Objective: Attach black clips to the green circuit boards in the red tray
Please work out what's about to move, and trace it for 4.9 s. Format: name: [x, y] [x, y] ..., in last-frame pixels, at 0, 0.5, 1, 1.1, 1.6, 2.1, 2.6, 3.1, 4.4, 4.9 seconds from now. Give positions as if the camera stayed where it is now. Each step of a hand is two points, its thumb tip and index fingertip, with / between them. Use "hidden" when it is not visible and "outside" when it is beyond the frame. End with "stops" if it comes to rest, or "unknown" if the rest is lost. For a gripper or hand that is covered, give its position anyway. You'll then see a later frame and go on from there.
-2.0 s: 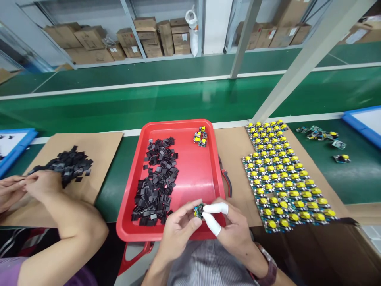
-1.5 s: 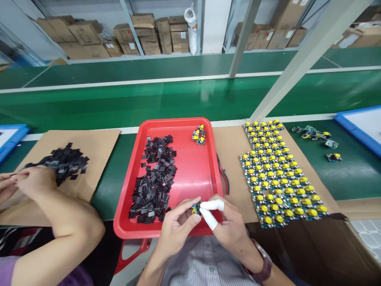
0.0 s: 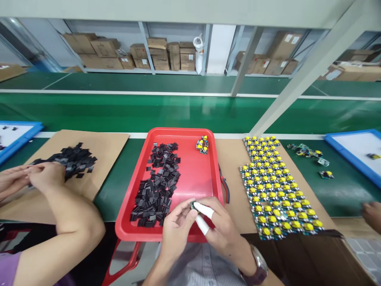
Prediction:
green circuit board with yellow component: [193, 206] [203, 142] hidden hidden hidden hidden hidden hidden hidden hidden
strip of green circuit boards: [248, 183] [248, 183] [248, 183] [248, 183] [255, 171] [213, 208] [199, 206] [195, 194] [197, 209] [201, 217]
left hand: [196, 211]/[193, 197] [193, 243]/[198, 232] [188, 226]/[191, 216] [198, 226]/[202, 215] [215, 227]/[219, 214] [206, 212]/[203, 194] [196, 213]/[198, 202] [189, 202]/[189, 193] [185, 199]/[186, 183] [189, 199]/[193, 190]
right hand: [200, 215]/[193, 204] [206, 140]/[201, 135] [250, 174]/[250, 174] [251, 184]/[253, 185] [242, 178]/[242, 173] [208, 207]/[205, 181] [204, 202]/[197, 188] [199, 195]/[195, 185] [189, 223]/[182, 211] [193, 223]/[182, 209]

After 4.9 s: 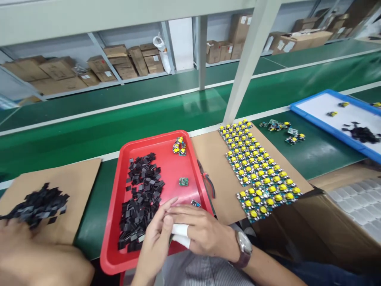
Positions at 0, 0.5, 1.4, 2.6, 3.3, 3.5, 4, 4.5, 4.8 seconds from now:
strip of green circuit boards: [248, 205] [248, 205] [239, 198] [235, 198] [177, 208] [171, 204] [177, 201] hidden hidden
right hand: [176, 238]/[160, 228] [170, 234]/[157, 228] [243, 200]/[239, 194] [234, 199]/[229, 185] [191, 203]/[182, 194] [192, 198]/[180, 188] [186, 203]/[180, 196] [175, 192]/[171, 190] [167, 186]/[166, 187]

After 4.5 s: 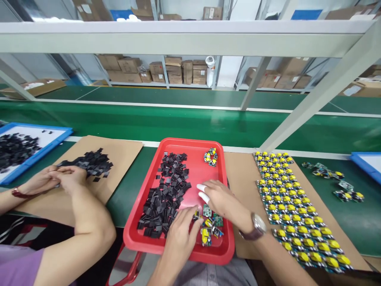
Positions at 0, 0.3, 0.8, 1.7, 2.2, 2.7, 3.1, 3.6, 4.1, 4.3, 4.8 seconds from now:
green circuit board with yellow component: [197, 214] [193, 218] [189, 209] [206, 217] [206, 218] [206, 219] [204, 214] [200, 216] [202, 199] [215, 160] hidden
small black clip: hidden hidden [200, 201] [212, 212] [209, 215] [209, 216] [207, 214] hidden hidden hidden hidden
left hand: [199, 220]/[200, 209] [197, 222]/[196, 209] [193, 216]/[191, 203] [204, 224]/[203, 216] [204, 226]/[204, 212] [205, 229]/[205, 215] [204, 223]/[201, 209] [203, 223]/[198, 209] [202, 219]/[194, 198] [204, 227]/[205, 213] [200, 226]/[206, 215]
right hand: [201, 194]/[197, 192] [193, 186]/[191, 186] [203, 202]/[203, 199] [215, 214]/[214, 210] [213, 219]/[210, 218] [214, 221]/[210, 222] [211, 224]/[209, 208] [208, 229]/[201, 212] [206, 200]/[202, 193] [216, 163]/[214, 159] [190, 188]/[188, 187]

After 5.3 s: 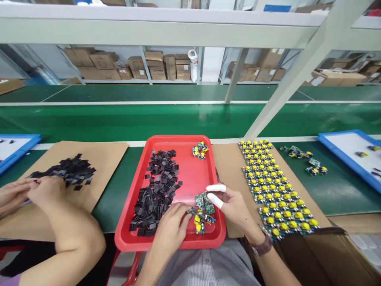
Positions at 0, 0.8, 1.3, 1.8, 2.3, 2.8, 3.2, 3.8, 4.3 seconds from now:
green circuit board with yellow component: [193, 211] [199, 221] [204, 208] [197, 216] [197, 217] [198, 215] [194, 212] [189, 212] [192, 214]
small black clip: [206, 195] [209, 219] [207, 204] [199, 211] [199, 212] [200, 208] [197, 210] [192, 209] hidden
left hand: [190, 214]/[195, 210] [201, 228]/[195, 209] [205, 218]/[204, 204] [198, 222]/[199, 209] [199, 223]/[199, 209] [201, 222]/[201, 207] [196, 221]/[195, 206] [192, 221]/[191, 206] [194, 220]/[192, 206]
right hand: [209, 196]/[206, 191] [214, 222]/[212, 216] [212, 209]/[209, 208] [203, 214]/[201, 217] [202, 214]/[200, 215] [205, 213]/[198, 212] [203, 215]/[196, 204] [202, 228]/[191, 212] [200, 228]/[189, 214]

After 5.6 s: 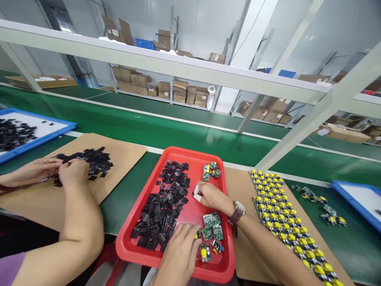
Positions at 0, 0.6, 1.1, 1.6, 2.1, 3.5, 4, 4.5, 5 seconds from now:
green circuit board with yellow component: [198, 235] [203, 227] [203, 232] [200, 229] [201, 231] [211, 239] [211, 239] [210, 236] [207, 226]
left hand: [196, 240]/[203, 228] [205, 227]/[211, 225] [208, 232]/[215, 228] [206, 237]/[207, 217] [203, 239]/[202, 223] [213, 249]/[212, 233] [213, 248]/[211, 232] [215, 245]/[211, 230] [204, 237]/[201, 224]
right hand: [197, 196]/[195, 198] [211, 238]/[208, 222] [220, 229]/[216, 225] [224, 235]/[223, 230] [219, 237]/[218, 233] [221, 243]/[218, 238] [222, 243]/[216, 237] [218, 237]/[213, 234] [217, 242]/[217, 224]

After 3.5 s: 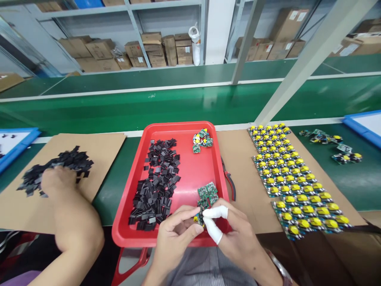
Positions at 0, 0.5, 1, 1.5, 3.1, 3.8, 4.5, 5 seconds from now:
green circuit board with yellow component: [199, 218] [198, 218] [198, 215] [193, 207] hidden hidden hidden hidden
small black clip: [202, 214] [201, 215] [200, 211] [196, 206] hidden hidden hidden hidden
left hand: [202, 227]/[200, 211] [203, 225]/[200, 210] [204, 222]/[200, 208] [193, 216]/[190, 203] [198, 218]/[199, 205] [176, 200]/[179, 187] [154, 191]/[158, 187] [160, 206]/[164, 198]
right hand: [210, 220]/[204, 219] [210, 221]/[200, 219] [207, 214]/[200, 214] [205, 221]/[198, 209] [183, 156]/[179, 147] [181, 190]/[178, 189] [170, 159]/[170, 154] [172, 200]/[168, 190]

